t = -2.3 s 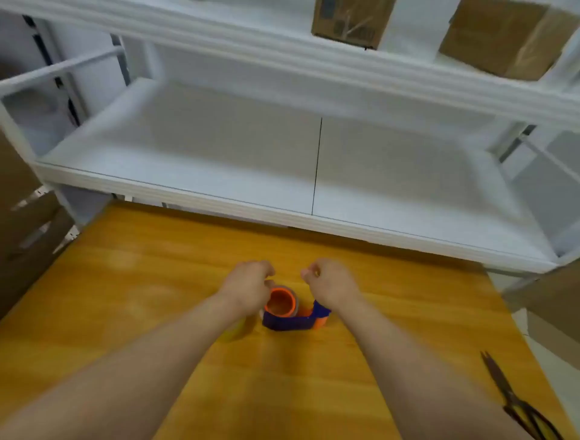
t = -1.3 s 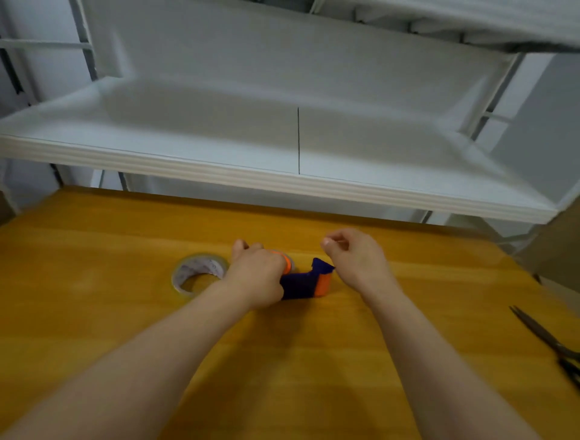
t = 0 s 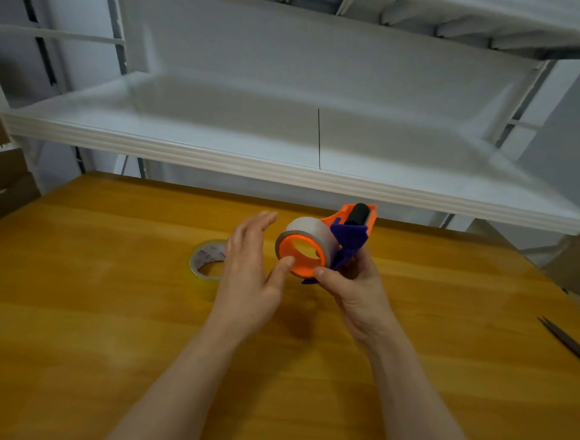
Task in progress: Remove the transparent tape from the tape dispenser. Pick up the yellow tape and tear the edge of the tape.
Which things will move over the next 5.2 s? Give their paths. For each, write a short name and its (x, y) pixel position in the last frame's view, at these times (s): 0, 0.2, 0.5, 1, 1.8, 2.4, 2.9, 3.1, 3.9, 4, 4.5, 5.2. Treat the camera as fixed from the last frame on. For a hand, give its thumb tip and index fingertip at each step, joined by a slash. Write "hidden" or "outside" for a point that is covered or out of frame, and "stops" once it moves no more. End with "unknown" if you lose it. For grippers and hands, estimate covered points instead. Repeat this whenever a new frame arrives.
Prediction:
orange and blue tape dispenser: (337, 240) (334, 244) (323, 239) (323, 241) (330, 250) (344, 245) (370, 243) (372, 244) (365, 242) (364, 243) (358, 245) (329, 259)
transparent tape roll: (305, 248) (300, 259) (300, 266) (302, 283) (305, 287) (294, 287) (311, 266) (298, 240) (294, 237) (291, 242) stops
left hand: (294, 256)/(274, 210) (295, 258)/(279, 213) (288, 255)/(276, 219) (285, 255)/(280, 229) (290, 257)/(290, 240) (269, 260)/(276, 260) (274, 251)/(272, 261) (266, 227)/(266, 231) (266, 221)/(257, 223) (279, 217)/(270, 218) (319, 242)/(314, 229) (283, 250)/(282, 242)
right hand: (312, 274)/(329, 231) (312, 279)/(318, 241) (309, 271)/(325, 231) (329, 269)/(329, 239) (327, 276)/(324, 257) (335, 263)/(340, 248) (354, 253)/(367, 244) (354, 254)/(368, 245) (347, 254)/(364, 240) (345, 254)/(363, 241) (342, 263)/(352, 246) (353, 250)/(326, 255)

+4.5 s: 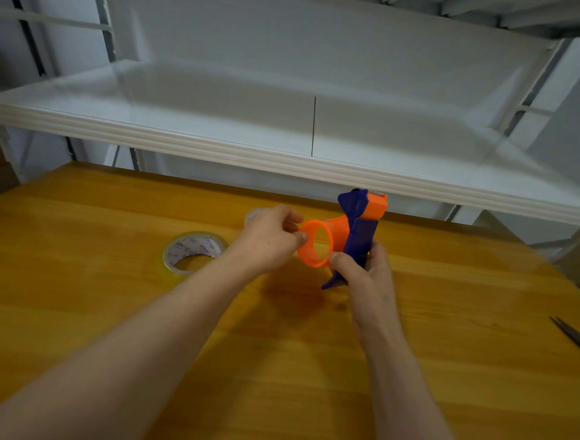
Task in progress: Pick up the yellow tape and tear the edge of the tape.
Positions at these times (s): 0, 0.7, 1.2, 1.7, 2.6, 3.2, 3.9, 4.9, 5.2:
orange and blue tape dispenser: (347, 236) (311, 252) (322, 258) (320, 254) (346, 243) (348, 239) (358, 232) (291, 276) (291, 278)
yellow tape roll: (194, 259) (194, 259) (194, 259) (200, 255) (245, 233) (265, 238) (265, 233) (234, 217) (236, 221)
left hand: (306, 233)/(302, 219) (265, 241)/(265, 233) (272, 242)/(273, 232) (230, 269)/(212, 255) (249, 254)/(250, 244) (277, 263)/(272, 247) (275, 255)/(263, 241) (255, 237)/(244, 216) (259, 240)/(247, 217)
right hand: (330, 255)/(342, 237) (339, 241)/(311, 246) (355, 243)/(326, 244) (333, 262)/(324, 238) (353, 245)/(347, 245) (346, 242)/(317, 226) (359, 243)/(344, 232) (286, 293)/(284, 280) (292, 296)/(284, 282)

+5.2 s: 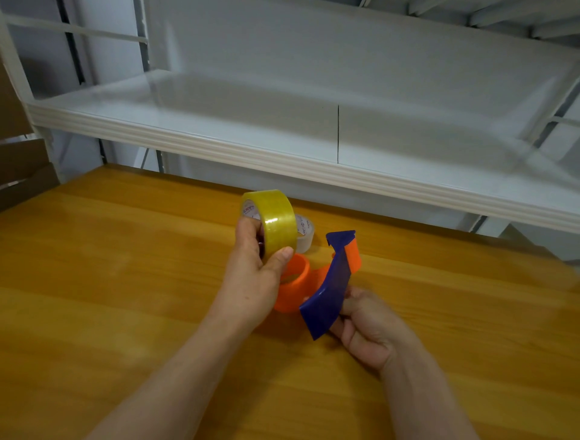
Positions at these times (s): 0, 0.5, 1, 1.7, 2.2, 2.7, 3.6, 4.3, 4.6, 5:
orange and blue tape dispenser: (322, 283) (319, 282) (308, 314) stops
yellow tape roll: (269, 224) (282, 219) (309, 222) (330, 243) (320, 250) (316, 262) (313, 267) (322, 277) (312, 276) (252, 250)
left hand: (291, 243)/(281, 220) (300, 246)/(291, 225) (318, 254)/(310, 231) (341, 258)/(312, 227) (317, 241)/(312, 230) (308, 234)/(307, 234) (312, 238)/(311, 240) (332, 249)/(325, 214) (318, 246)/(317, 226) (262, 222)/(263, 202)
right hand: (320, 302)/(312, 287) (330, 265)/(326, 275) (362, 233)/(345, 236) (345, 243)/(332, 229) (325, 252)/(317, 228) (319, 255)/(315, 234) (310, 253)/(320, 224) (335, 241)/(330, 242) (329, 239)/(316, 233) (364, 232)/(348, 238)

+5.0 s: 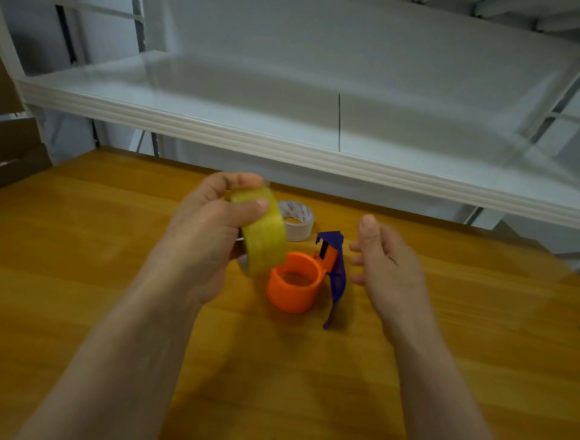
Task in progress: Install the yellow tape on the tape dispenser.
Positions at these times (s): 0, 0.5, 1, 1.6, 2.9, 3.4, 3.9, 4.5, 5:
orange and blue tape dispenser: (313, 277) (319, 277) (345, 238) (324, 226) (343, 221) (343, 211) (339, 214) (322, 222) (322, 223)
yellow tape roll: (258, 230) (273, 267) (273, 243) (274, 246) (290, 233) (292, 229) (292, 217) (281, 231) (282, 241)
left hand: (267, 204)/(268, 183) (286, 238)/(287, 222) (281, 215)/(282, 193) (287, 218)/(287, 199) (305, 223)/(308, 196) (307, 217)/(305, 183) (309, 216)/(291, 175) (303, 208)/(266, 183) (312, 217)/(256, 182)
right hand: (369, 216)/(351, 223) (321, 262)/(322, 284) (336, 246)/(345, 233) (309, 265)/(330, 231) (319, 289)/(333, 228) (313, 276)/(331, 216) (303, 274)/(324, 212) (295, 275)/(312, 233) (299, 274)/(314, 236)

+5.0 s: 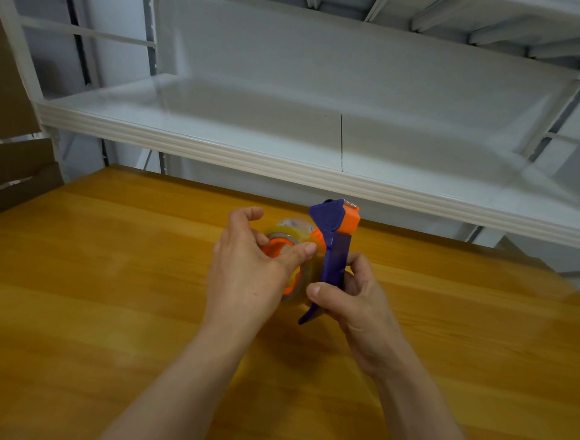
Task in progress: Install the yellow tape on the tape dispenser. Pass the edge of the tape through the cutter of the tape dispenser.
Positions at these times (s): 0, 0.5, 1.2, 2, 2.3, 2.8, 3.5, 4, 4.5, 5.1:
orange and blue tape dispenser: (328, 247) (342, 239) (348, 240) (352, 243) (333, 240) (329, 243) (340, 260) (339, 262) (337, 260) (330, 255)
yellow tape roll: (288, 263) (294, 258) (305, 262) (311, 247) (296, 241) (294, 232) (315, 237) (311, 233) (309, 229) (317, 225)
left hand: (317, 240)/(264, 205) (310, 241)/(286, 228) (306, 238)/(296, 235) (372, 276)/(338, 244) (342, 271)/(332, 246) (344, 283)/(321, 242) (335, 305)/(336, 256) (345, 299)/(334, 261) (345, 294)/(332, 256) (331, 292)/(319, 225)
right hand: (305, 296)/(319, 257) (329, 287)/(332, 247) (329, 286)/(328, 243) (316, 276)/(326, 247) (308, 282)/(314, 241) (304, 289)/(317, 236) (362, 220)/(355, 193) (341, 225)/(343, 228) (340, 216)/(343, 222) (346, 205)/(347, 211)

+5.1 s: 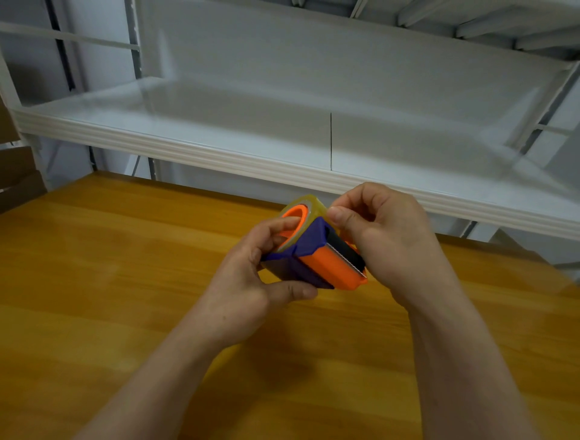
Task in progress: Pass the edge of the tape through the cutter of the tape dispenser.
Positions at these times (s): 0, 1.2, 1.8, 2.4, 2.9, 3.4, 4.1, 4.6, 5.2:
orange and blue tape dispenser: (315, 258) (306, 265) (297, 262) (301, 265) (306, 272) (300, 274) (297, 278) (297, 276) (290, 267)
yellow tape roll: (301, 227) (306, 227) (303, 229) (309, 230) (310, 233) (310, 236) (306, 239) (313, 245) (311, 240)
left hand: (317, 296)/(303, 227) (328, 310)/(307, 207) (324, 303)/(300, 202) (325, 309)/(306, 209) (325, 319)/(309, 210) (321, 318)/(310, 207) (320, 325)/(316, 215) (321, 325)/(318, 222) (312, 311)/(314, 229)
right hand: (329, 206)/(330, 212) (307, 210)/(314, 222) (304, 216)/(308, 212) (323, 205)/(323, 216) (317, 225)/(325, 225) (321, 225)/(328, 223) (312, 230)/(320, 234) (326, 225)/(332, 227) (318, 231)/(326, 229)

